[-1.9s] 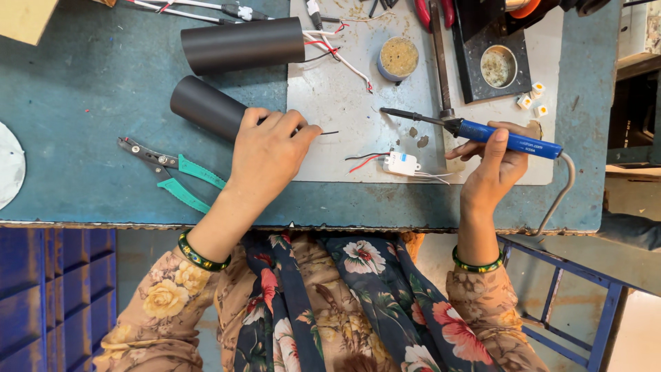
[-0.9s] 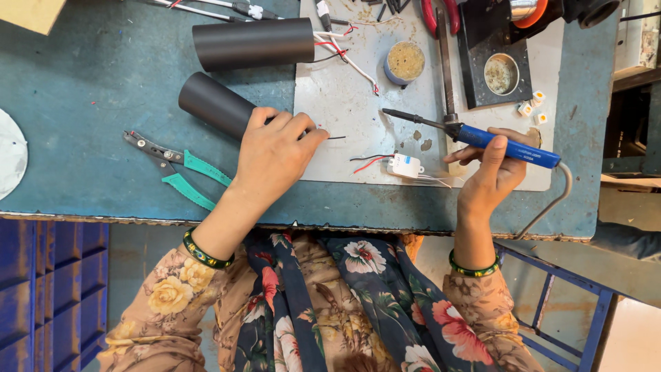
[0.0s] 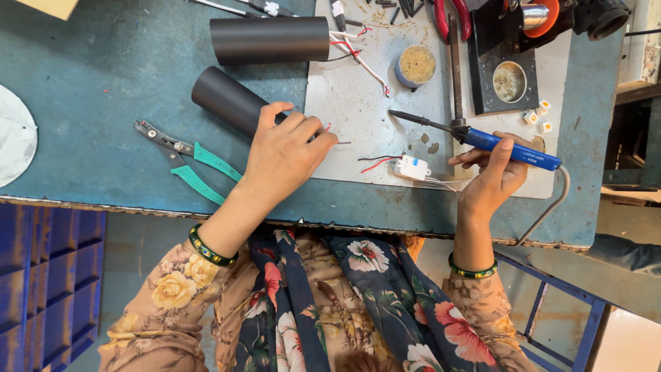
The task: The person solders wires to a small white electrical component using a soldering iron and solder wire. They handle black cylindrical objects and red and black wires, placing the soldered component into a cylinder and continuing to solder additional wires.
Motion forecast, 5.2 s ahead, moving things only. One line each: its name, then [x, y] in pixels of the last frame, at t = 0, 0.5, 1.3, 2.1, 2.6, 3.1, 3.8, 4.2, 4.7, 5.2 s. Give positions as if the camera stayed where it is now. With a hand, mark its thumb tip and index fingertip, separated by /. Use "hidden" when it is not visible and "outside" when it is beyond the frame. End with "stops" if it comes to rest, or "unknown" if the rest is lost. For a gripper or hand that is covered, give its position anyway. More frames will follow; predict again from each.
blue soldering iron: [478, 138] [490, 144] [469, 179] [443, 186] [442, 184] [437, 183] [421, 191] [438, 189] [427, 188] [423, 186]
black cylinder housing: [239, 105] [241, 106] [263, 108] stops
left hand: [327, 143]/[328, 142] [328, 146]/[330, 147] [330, 161]/[333, 159] [329, 161]/[332, 160] [328, 160]/[333, 158] [328, 160]/[332, 159] [326, 159]/[329, 161] stops
right hand: [511, 141]/[497, 136] [531, 150]/[513, 144] [499, 191]/[493, 180] [462, 198]/[469, 181] [461, 195]/[468, 181] [454, 193]/[461, 179] [425, 199]/[438, 187] [447, 199]/[459, 183] [435, 198]/[447, 182] [429, 193]/[441, 181]

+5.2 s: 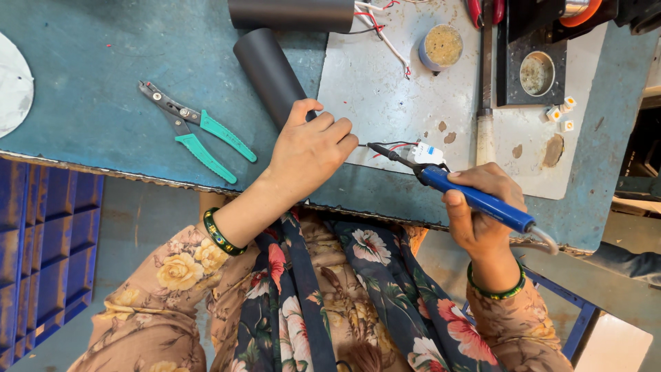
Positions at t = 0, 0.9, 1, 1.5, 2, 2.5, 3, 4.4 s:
blue soldering iron: [443, 181] [481, 182] [484, 183] [499, 182] [505, 184] [517, 185] [528, 160] [597, 184]
left hand: [341, 143]/[342, 147] [343, 143]/[344, 146] [344, 143]/[343, 147] [347, 135]/[345, 139] [347, 126]/[349, 126] [332, 146]/[331, 144] [345, 150]/[347, 147] outside
right hand: [449, 188]/[463, 176] [504, 196]/[509, 182] [510, 196]/[513, 183] [531, 201]/[527, 185] [539, 203]/[534, 187] [554, 205]/[545, 191] [577, 179]/[553, 168] [646, 219]/[619, 198]

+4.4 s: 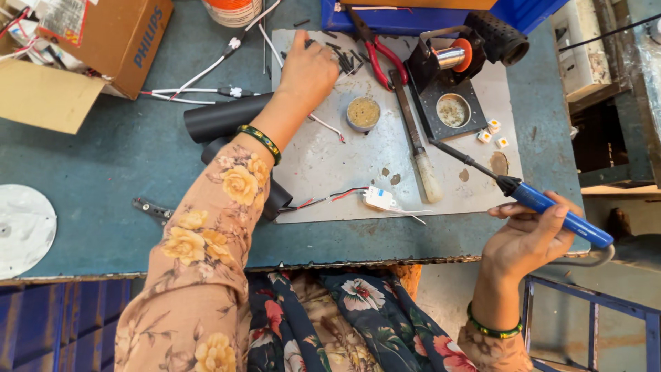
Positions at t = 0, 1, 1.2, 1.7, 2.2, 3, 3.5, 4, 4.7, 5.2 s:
blue soldering iron: [519, 191] [417, 185] [415, 184] [427, 185] [435, 186] [438, 201] [417, 217] [428, 216] [449, 210] [451, 208]
black cylinder housing: [251, 181] [251, 181] [251, 181] [251, 181] [233, 189] [239, 186] [244, 185] [243, 181] [250, 170] [250, 180]
left hand: [327, 68]/[328, 66] [302, 153]/[301, 157] [303, 153]/[301, 156] [295, 167]/[291, 162] [294, 226]/[290, 223] [297, 224]/[302, 220] [302, 222]/[302, 227] [302, 213]/[305, 212] [311, 203]/[311, 203] [331, 196]/[333, 186]
right hand: [567, 211]/[547, 197] [441, 188]/[437, 183] [438, 187]/[434, 183] [456, 188]/[447, 183] [473, 190]/[457, 185] [477, 206]/[460, 201] [449, 224]/[443, 215] [462, 224]/[453, 214] [487, 219]/[472, 212] [490, 215]/[474, 209]

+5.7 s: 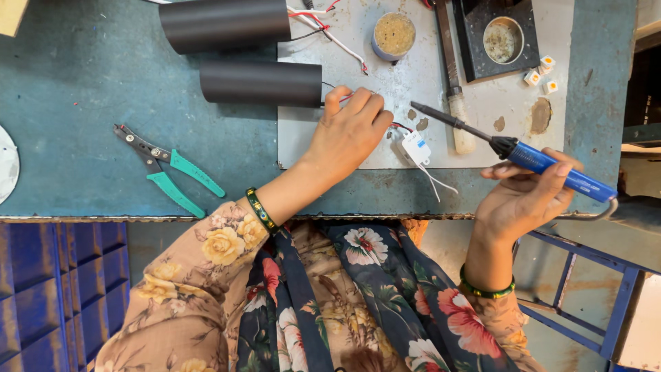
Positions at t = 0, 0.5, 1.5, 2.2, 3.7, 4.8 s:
blue soldering iron: [518, 153] [457, 100] [446, 86] [473, 129] [462, 172] [446, 172]
black cylinder housing: [261, 84] [261, 84] [261, 84] [261, 84] [267, 115] [268, 113]
left hand: [375, 125]/[381, 121] [373, 139]/[381, 132] [360, 145]/[363, 132] [348, 97]/[346, 96] [345, 139]/[350, 135] [345, 139]/[350, 134]
right hand: [571, 170]/[544, 155] [500, 124]/[479, 105] [483, 109]/[466, 91] [517, 153]/[501, 133] [485, 184]/[494, 171] [461, 181]/[470, 168]

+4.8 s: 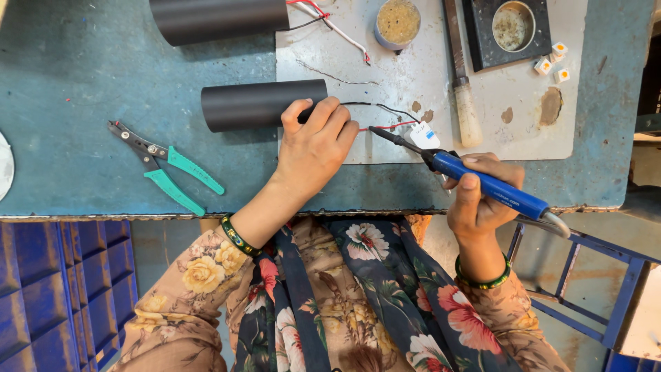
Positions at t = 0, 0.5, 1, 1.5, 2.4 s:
right hand: [468, 177]/[477, 163] [462, 176]/[472, 162] [445, 180]/[461, 168] [462, 181]/[476, 165] [470, 178]/[482, 163]

